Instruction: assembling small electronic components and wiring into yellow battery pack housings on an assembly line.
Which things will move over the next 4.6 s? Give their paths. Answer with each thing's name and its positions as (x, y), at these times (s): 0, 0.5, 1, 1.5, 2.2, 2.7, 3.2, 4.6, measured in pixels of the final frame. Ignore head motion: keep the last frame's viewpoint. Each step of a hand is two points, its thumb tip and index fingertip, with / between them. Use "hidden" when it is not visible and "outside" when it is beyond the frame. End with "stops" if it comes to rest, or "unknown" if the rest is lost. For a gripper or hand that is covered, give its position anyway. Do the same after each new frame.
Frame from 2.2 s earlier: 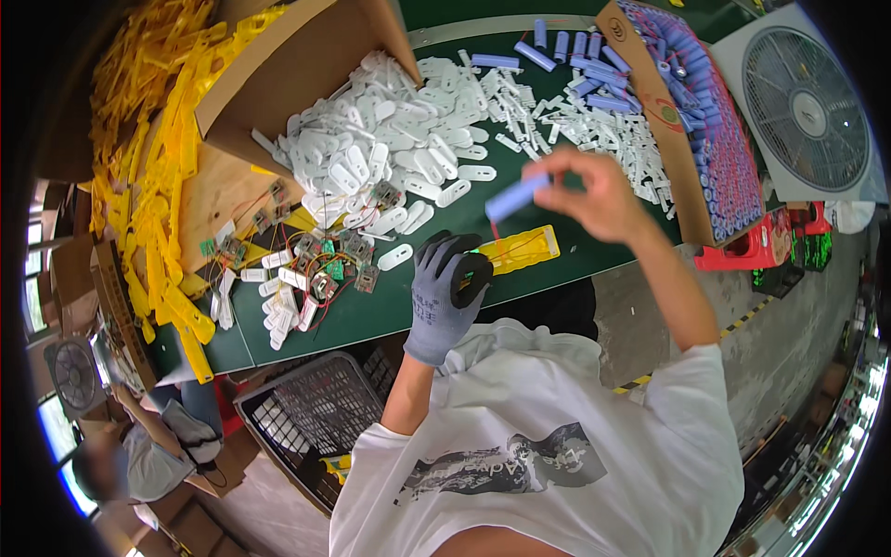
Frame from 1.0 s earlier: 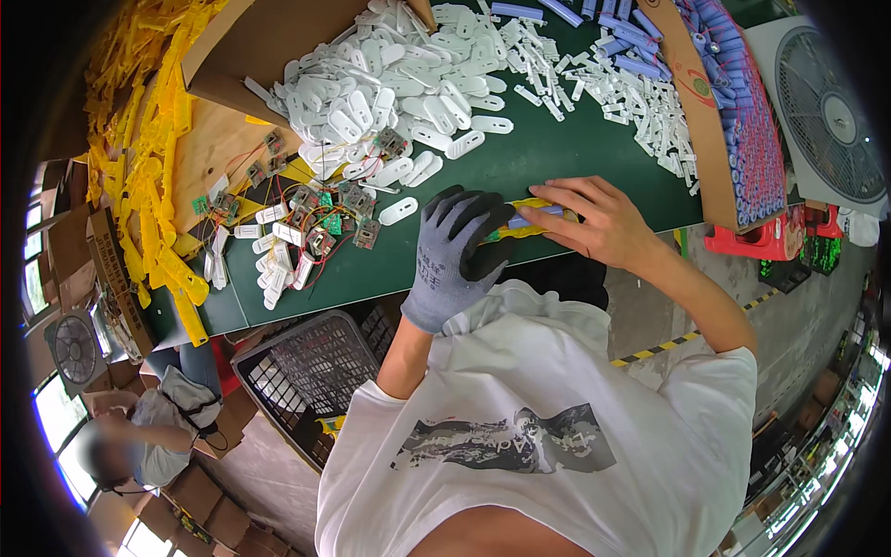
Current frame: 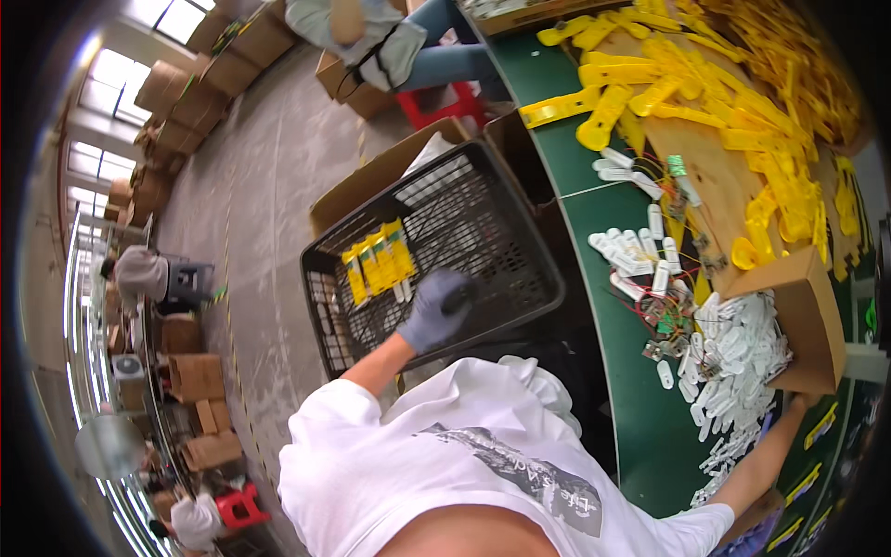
yellow plastic housing: (400, 249) (404, 238) (458, 259) (638, 347) (669, 467) (661, 502) (664, 486) (675, 480)
left hand: (463, 305)/(460, 282) (425, 261)/(402, 241) (456, 264)/(454, 254) (624, 341)/(637, 312) (653, 452)/(675, 441) (660, 470)/(672, 459) (673, 452)/(673, 455) (627, 466)/(661, 475)
right hand: (776, 289)/(793, 275) (829, 391)/(843, 387) (759, 430)/(772, 417) (585, 396)/(607, 381) (611, 519)/(621, 510) (642, 509)/(657, 503) (643, 503)/(661, 474) (647, 488)/(661, 474)

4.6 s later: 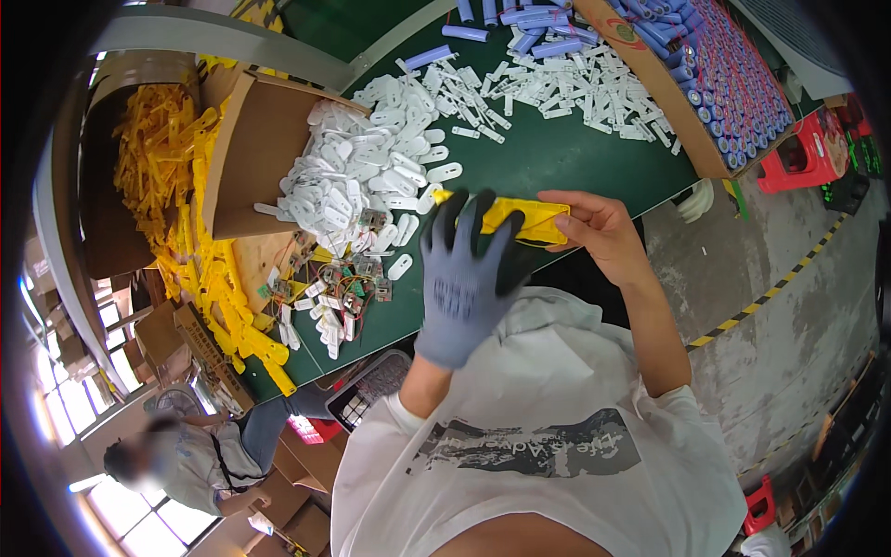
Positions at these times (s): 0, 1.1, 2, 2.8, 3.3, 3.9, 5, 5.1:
yellow plastic housing: (504, 219) (501, 220) (495, 200) (489, 201) (478, 205) (466, 214) (329, 11) (332, 1)
purple cylindrical battery: (427, 57) (427, 57) (427, 57) (426, 47) (503, 193) (518, 204) (338, 14) (340, 5)
small white plastic strip: hidden (489, 131) (555, 180) (546, 182) hidden hidden hidden hidden
left hand: (520, 271)/(517, 224) (497, 235)/(495, 221) (500, 219)/(490, 194) (501, 213)/(495, 193) (493, 212)/(483, 189) (475, 229)/(449, 176) (517, 264)/(515, 228) (507, 251)/(504, 217)
right hand: (556, 219)/(538, 196) (506, 142)/(508, 132) (569, 197)/(563, 191) (430, 48)/(423, 37) (516, 193)/(496, 178) (534, 217)/(507, 191) (350, 21)/outside (341, 26)/outside

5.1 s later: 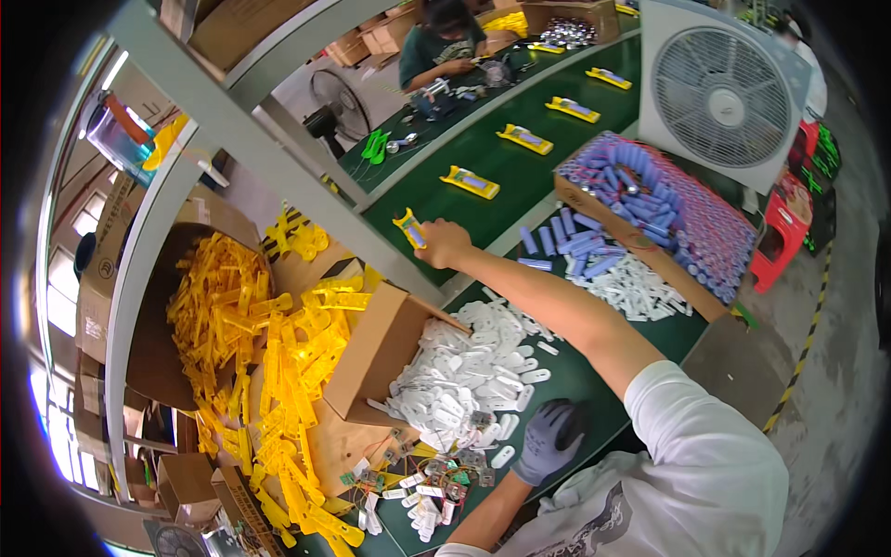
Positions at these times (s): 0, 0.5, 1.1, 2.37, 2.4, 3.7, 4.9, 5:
yellow plastic housing: (412, 230) (445, 261) stops
purple cylindrical battery: (415, 234) hidden hidden (445, 261) stops
yellow plastic housing: hidden hidden outside (558, 438) (553, 434) (532, 443) (558, 428) (559, 423)
left hand: (578, 436)/(573, 410) (508, 553)/(500, 554) outside (551, 459)/(541, 428) (549, 456)/(538, 427) (540, 455)/(524, 430) (557, 445)/(551, 429) (559, 443)/(553, 427)
right hand: (416, 254)/(422, 227) (573, 436)/(572, 436) (542, 484)/(537, 485) (581, 419)/(571, 415) (584, 414)/(575, 411) (558, 431)/(552, 428) (578, 412)/(549, 410) (580, 408)/(554, 403)

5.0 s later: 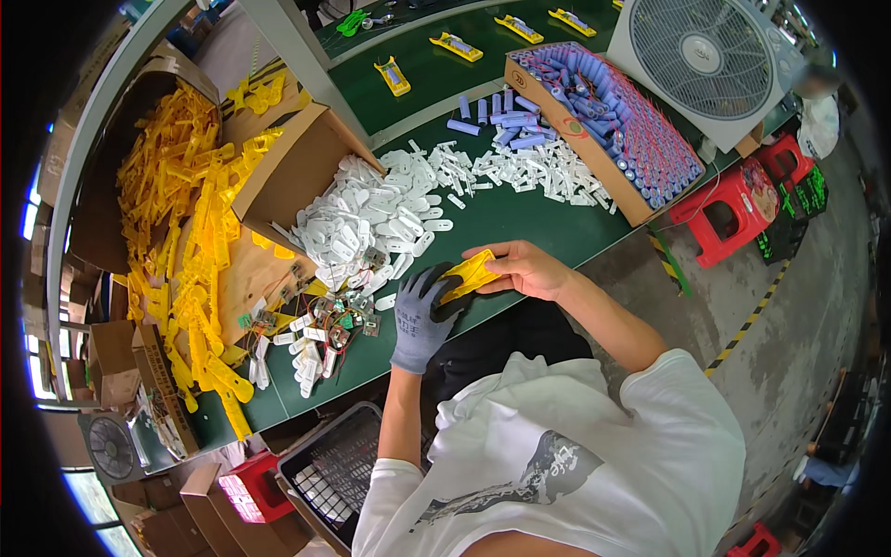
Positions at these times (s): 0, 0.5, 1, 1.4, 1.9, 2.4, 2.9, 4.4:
yellow plastic housing: (464, 277) (437, 246) (414, 254) (411, 253) (443, 245) (430, 248) (426, 252) (446, 242)
purple cylindrical battery: hidden hidden (489, 138) (398, 233) (440, 229) (436, 242) (431, 247) (453, 236)
left hand: (461, 303)/(457, 280) (454, 280)/(449, 264) (463, 283)/(456, 269) (463, 281)/(457, 270) (459, 285)/(456, 274) (471, 289)/(460, 267) (471, 283)/(460, 269) (471, 302)/(457, 275)
right hand: (487, 263)/(463, 256) (501, 207)/(496, 201) (527, 143)/(522, 135) (489, 245)/(490, 235) (493, 270)/(483, 261) (488, 239)/(477, 233) (459, 190)/(459, 185) (511, 286)/(483, 261)

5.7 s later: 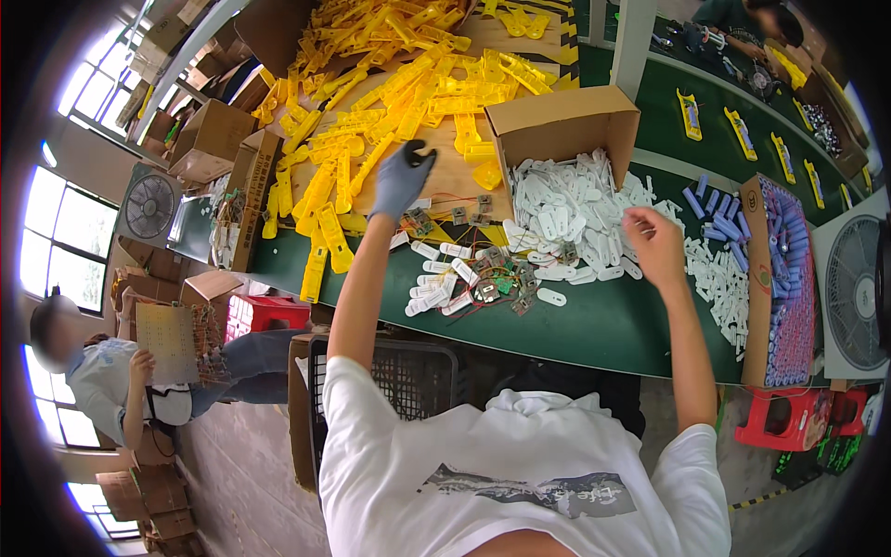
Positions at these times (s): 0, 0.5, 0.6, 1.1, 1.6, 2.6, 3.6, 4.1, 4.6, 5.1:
yellow plastic housing: (476, 149) (473, 145) (463, 146) (374, 289) (438, 306) (586, 269) (637, 312) (638, 321) (631, 327) (633, 331)
green circuit board with wires: hidden hidden hidden hidden (545, 267) (668, 300) (649, 298) (644, 308) (636, 312) (637, 313)
left hand: (436, 154)/(421, 147) (481, 156)/(470, 133) (464, 158)/(453, 138) (394, 307)/(390, 278) (468, 340)/(474, 318) (570, 290)/(568, 243) (624, 317)/(633, 290) (631, 318)/(636, 306) (627, 313)/(626, 311) (631, 310)/(626, 279)
right hand: (626, 221)/(627, 214) (609, 294)/(609, 288) (618, 290)/(617, 283) (545, 290)/(546, 271) (540, 263)/(541, 240) (666, 310)/(672, 289) (655, 303)/(656, 291) (651, 310)/(654, 299) (648, 314)/(645, 320) (646, 315)/(646, 320)

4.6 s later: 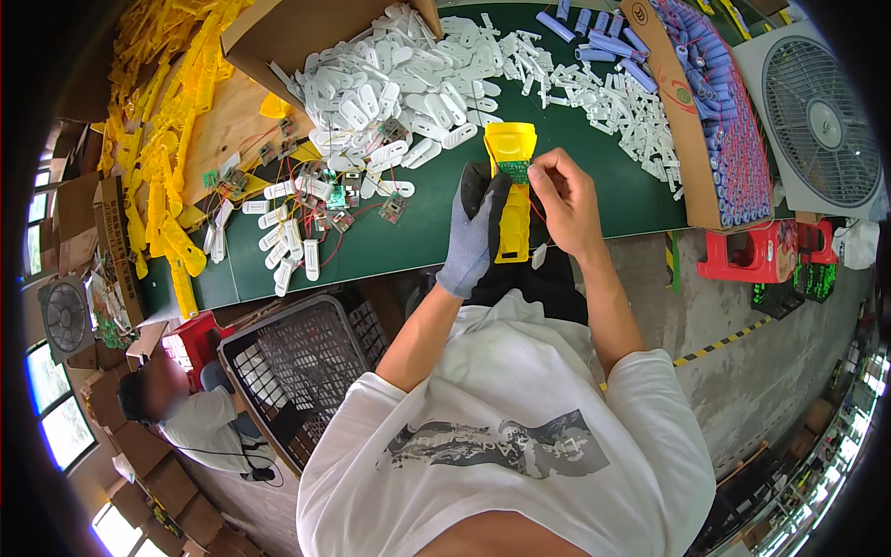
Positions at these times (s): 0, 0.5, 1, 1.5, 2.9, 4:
yellow plastic housing: (512, 192) (518, 196) (510, 199) (508, 193) (544, 186) (538, 186)
green circuit board with wires: (514, 171) (515, 173) (496, 173) (487, 167) (509, 173) (506, 195)
left hand: (503, 177)/(502, 175) (504, 172)/(487, 136) (500, 168)/(499, 159) (499, 157)/(492, 148) (546, 225)/(557, 175) (516, 205)/(520, 184)
right hand: (530, 169)/(532, 178) (529, 171)/(533, 177) (540, 220)/(539, 206) (544, 255)/(538, 254) (586, 192)/(575, 180) (585, 64)/(586, 53)

